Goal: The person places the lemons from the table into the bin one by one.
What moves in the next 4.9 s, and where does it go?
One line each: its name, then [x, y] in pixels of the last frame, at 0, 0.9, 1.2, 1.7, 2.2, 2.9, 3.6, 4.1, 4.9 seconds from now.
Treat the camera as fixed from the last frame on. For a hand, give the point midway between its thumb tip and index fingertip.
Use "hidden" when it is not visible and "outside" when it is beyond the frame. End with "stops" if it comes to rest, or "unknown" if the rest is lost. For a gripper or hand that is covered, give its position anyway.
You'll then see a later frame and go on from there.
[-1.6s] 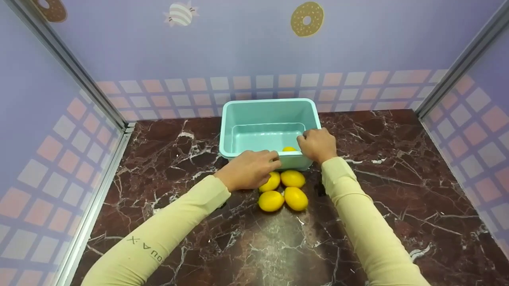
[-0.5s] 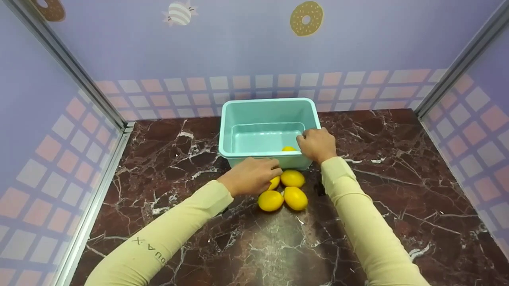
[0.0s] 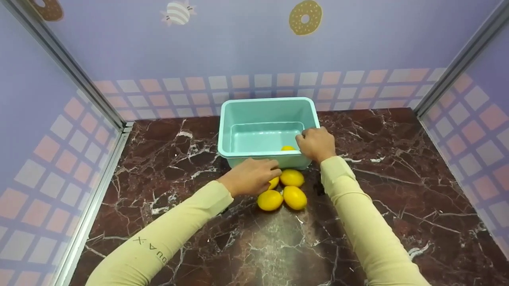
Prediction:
left hand: [269, 176] [270, 186] [270, 188] [272, 191] [271, 194] [275, 197] [275, 198] [274, 201] [275, 206]

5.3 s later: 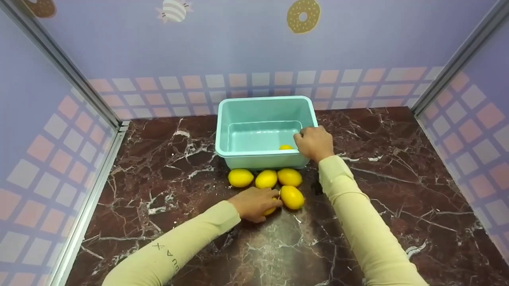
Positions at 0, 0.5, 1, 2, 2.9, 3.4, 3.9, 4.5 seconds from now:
yellow lemon: [267, 207] [266, 206] [266, 205] [266, 204] [265, 202] [267, 201] [266, 199] [267, 196]
left hand: [270, 208] [269, 208] [268, 207] [268, 205] [268, 203] [269, 201] [268, 201] [270, 197]

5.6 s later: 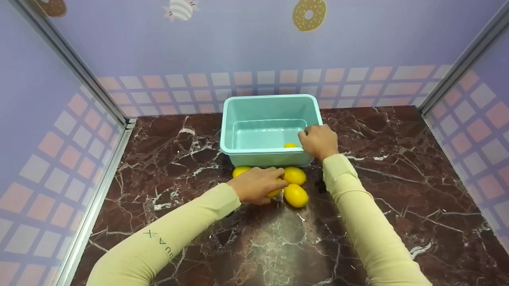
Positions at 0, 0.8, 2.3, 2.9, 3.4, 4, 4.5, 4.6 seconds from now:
yellow lemon: [271, 189] [273, 185] [272, 175] [273, 168] [273, 163] [273, 158] [271, 152] [271, 151]
left hand: [275, 190] [276, 187] [274, 175] [275, 169] [275, 164] [276, 160] [273, 153] [272, 151]

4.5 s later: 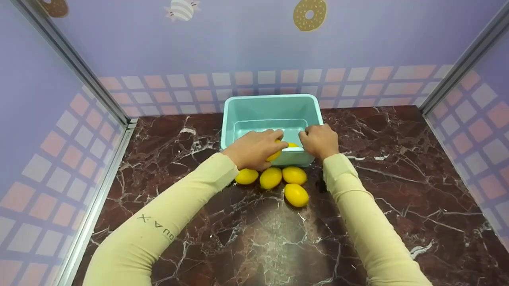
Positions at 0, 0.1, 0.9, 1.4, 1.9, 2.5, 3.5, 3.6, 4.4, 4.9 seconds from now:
yellow lemon: [271, 152] [271, 151] [271, 143] [272, 139] [271, 135] [270, 130] [269, 124] [269, 123] stops
left hand: [273, 152] [273, 151] [273, 145] [274, 141] [274, 137] [273, 133] [272, 125] [272, 124] [273, 121] [272, 119]

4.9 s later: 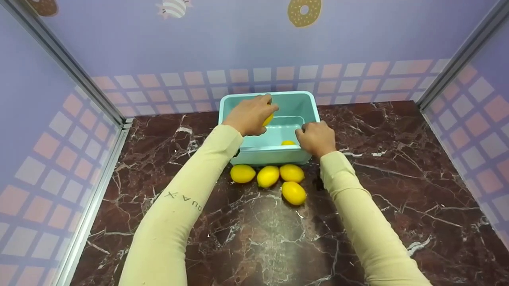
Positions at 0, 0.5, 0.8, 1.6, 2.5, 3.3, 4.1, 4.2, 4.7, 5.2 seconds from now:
yellow lemon: [265, 117] [264, 126] [258, 127] [242, 131] stops
left hand: [268, 117] [267, 116] [266, 116] [264, 120] [265, 124] [269, 132] [275, 140] [276, 141] [278, 146] [280, 150]

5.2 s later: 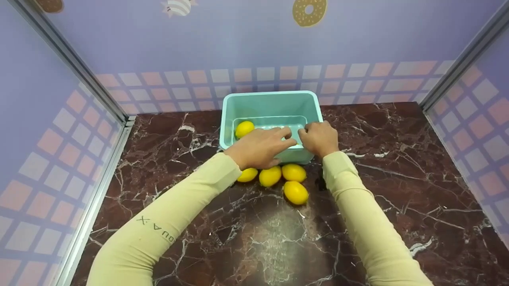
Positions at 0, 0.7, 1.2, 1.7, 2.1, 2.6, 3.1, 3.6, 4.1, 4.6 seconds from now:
left hand: [283, 149] [282, 156] [280, 158] [280, 162] [279, 164] [278, 167] [278, 169] [278, 171] [276, 173] [275, 175]

